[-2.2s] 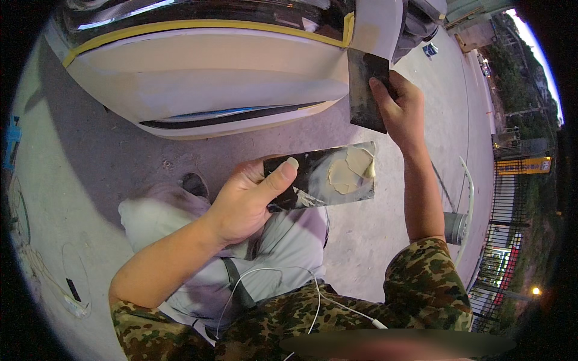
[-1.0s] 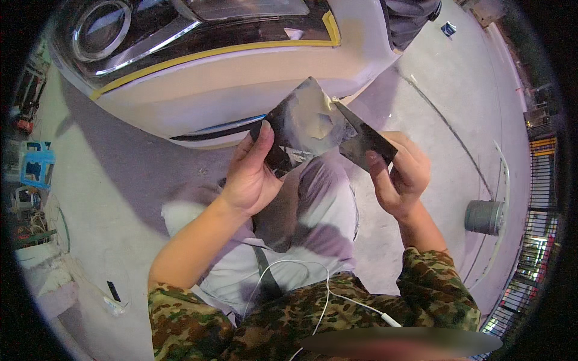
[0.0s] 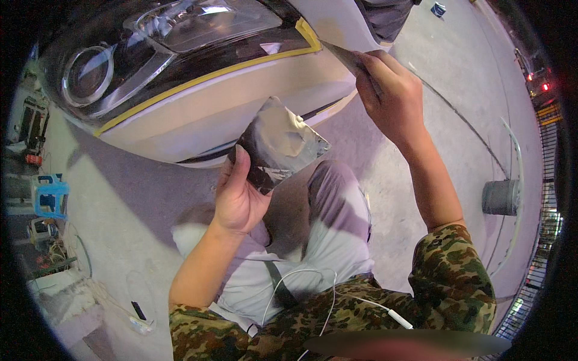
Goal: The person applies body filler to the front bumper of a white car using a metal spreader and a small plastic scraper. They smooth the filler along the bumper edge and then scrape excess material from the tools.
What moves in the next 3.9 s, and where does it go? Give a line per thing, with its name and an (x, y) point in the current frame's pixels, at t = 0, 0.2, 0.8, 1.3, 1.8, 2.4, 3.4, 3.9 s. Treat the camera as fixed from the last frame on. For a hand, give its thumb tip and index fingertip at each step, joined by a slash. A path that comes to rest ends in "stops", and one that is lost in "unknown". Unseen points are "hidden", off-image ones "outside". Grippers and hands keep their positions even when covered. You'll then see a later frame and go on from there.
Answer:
metal plate with beige body filler: (280, 144) (281, 144) (297, 163) (292, 169) (297, 168) (300, 170) (297, 169) (288, 156)
dark metal spreader: (352, 66) (350, 63) (363, 167) (371, 85) (347, 63) (349, 63) (344, 69) (358, 94)
left hand: (232, 152)/(254, 128) (229, 153)/(252, 127) (249, 157)/(276, 136) (241, 162)/(265, 143) (246, 169)/(270, 144) (245, 167)/(267, 142) (245, 167)/(269, 144) (236, 156)/(261, 132)
right hand: (363, 73)/(358, 57) (361, 71)/(355, 57) (367, 147)/(353, 147) (381, 95)/(376, 78) (357, 73)/(349, 56) (358, 73)/(352, 57) (354, 87)/(347, 69) (374, 108)/(367, 87)

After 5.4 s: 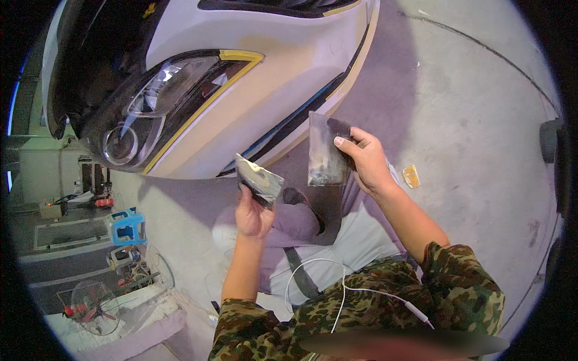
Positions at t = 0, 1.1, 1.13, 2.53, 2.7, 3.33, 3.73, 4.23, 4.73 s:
metal plate with beige body filler: (259, 180) (281, 190) (281, 191) (301, 192) (308, 192) (301, 191) (296, 192) (294, 191) (290, 191)
dark metal spreader: (328, 151) (281, 155) (281, 155) (288, 156) (288, 158) (274, 166) (272, 170) (270, 171) (263, 177)
small yellow plastic scraper: (411, 176) (411, 176) (411, 176) (386, 153) (367, 161) (363, 166) (366, 165) (365, 188) (352, 173)
left hand: (239, 189)/(247, 171) (267, 203)/(272, 185) (268, 204)/(273, 185) (279, 204)/(286, 186) (285, 205)/(291, 185) (279, 207)/(285, 188) (275, 208)/(281, 191) (275, 208)/(281, 191) (275, 211)/(282, 196)
right hand: (337, 138)/(331, 138) (413, 157)/(420, 155) (414, 164)/(421, 161) (396, 151)/(388, 144) (380, 159)/(372, 152) (369, 161)/(363, 133) (371, 170)/(365, 154) (369, 191)/(366, 179) (355, 179)/(349, 167)

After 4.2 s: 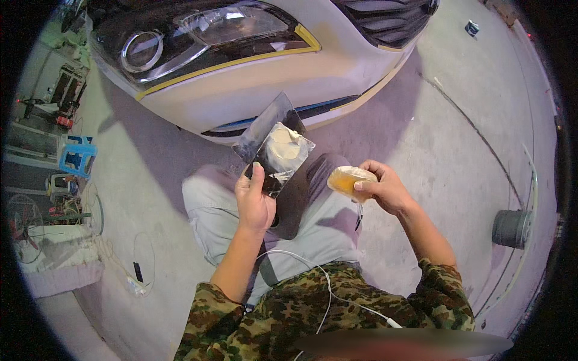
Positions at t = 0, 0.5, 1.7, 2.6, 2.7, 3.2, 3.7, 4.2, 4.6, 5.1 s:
metal plate with beige body filler: (283, 155) (281, 151) (326, 141) (353, 123) (354, 124) (365, 121) (358, 140) (345, 149) (343, 151) (343, 152)
dark metal spreader: (266, 125) (260, 124) (319, 120) (346, 102) (347, 101) (354, 100) (350, 125) (340, 137) stops
small yellow plastic scraper: (350, 182) (350, 157) (341, 98) (369, 138) (385, 143) (375, 159) (375, 144) (352, 53) (349, 51) (348, 50)
left hand: (255, 165)/(267, 151) (256, 166)/(269, 154) (310, 141)/(319, 141) (333, 124)/(344, 131) (333, 123)/(345, 128) (342, 127)/(351, 125) (340, 147)/(348, 139) (330, 150)/(336, 146) stops
right hand: (355, 186)/(353, 175) (350, 165)/(348, 152) (356, 109)/(348, 89) (375, 149)/(376, 131) (382, 153)/(386, 136) (373, 153)/(382, 153) (377, 139)/(382, 136) (369, 67)/(357, 51) (368, 64)/(355, 49) (360, 62)/(353, 50)

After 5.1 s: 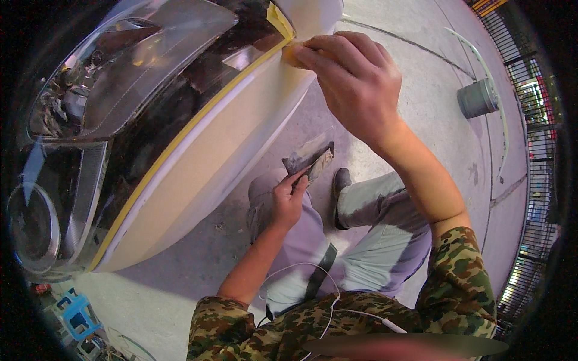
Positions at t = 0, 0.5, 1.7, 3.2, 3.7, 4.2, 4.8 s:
small yellow plastic scraper: (294, 56) (295, 56) (299, 77) (301, 69) (298, 50) (299, 55) (296, 59)
right hand: (315, 65)/(301, 53) (324, 63)/(303, 51) (331, 84)/(307, 70) (316, 81)/(314, 67) (313, 66)/(311, 52) (314, 71)/(312, 57) (317, 72)/(311, 59)

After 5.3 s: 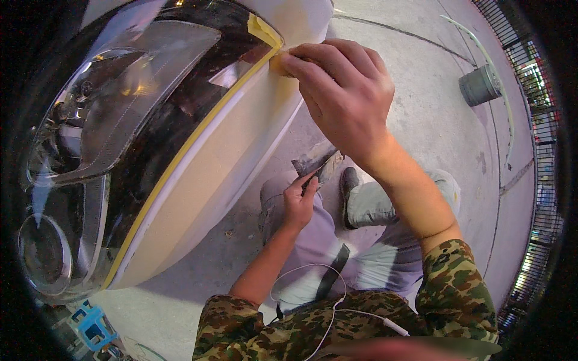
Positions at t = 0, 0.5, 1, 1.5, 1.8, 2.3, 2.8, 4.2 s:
metal plate with beige body filler: (327, 169) (327, 168) (319, 174) (328, 165) (307, 183) (325, 167) (315, 172) (315, 173)
small yellow plastic scraper: (281, 65) (282, 71) (263, 93) (291, 60) (246, 116) (324, 61) (290, 64) (277, 95)
right hand: (303, 75)/(294, 62) (313, 77)/(294, 68) (302, 97)/(281, 86) (318, 68)/(305, 57) (293, 110)/(274, 100) (325, 67)/(326, 54) (313, 77)/(305, 63) (308, 98)/(296, 84)

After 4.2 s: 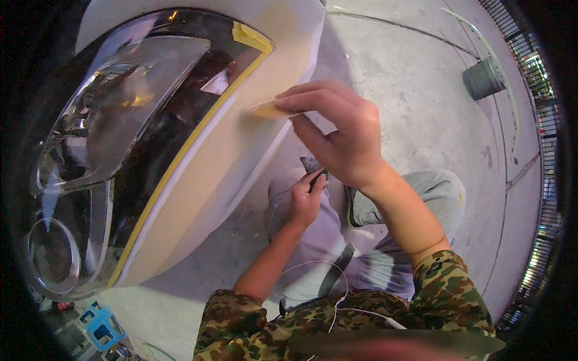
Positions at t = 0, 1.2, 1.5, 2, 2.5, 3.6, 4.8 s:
metal plate with beige body filler: (318, 179) (332, 167) (327, 177) (355, 137) (352, 150) (335, 166) (322, 168)
dark metal spreader: (310, 165) (318, 156) (317, 167) (339, 118) (350, 121) (322, 153) (316, 154)
small yellow plastic scraper: (272, 110) (280, 76) (282, 130) (392, 141) (380, 143) (294, 84) (258, 115)
left hand: (322, 178)/(323, 169) (319, 178)/(321, 169) (326, 177)/(327, 170) (338, 150)/(338, 140) (350, 155)/(349, 143) (327, 172)/(326, 162) (322, 170)/(322, 162)
right hand: (304, 111)/(291, 98) (305, 81)/(291, 75) (322, 123)/(308, 114) (392, 141)/(396, 130) (385, 147)/(387, 134) (327, 92)/(319, 81) (319, 107)/(288, 102)

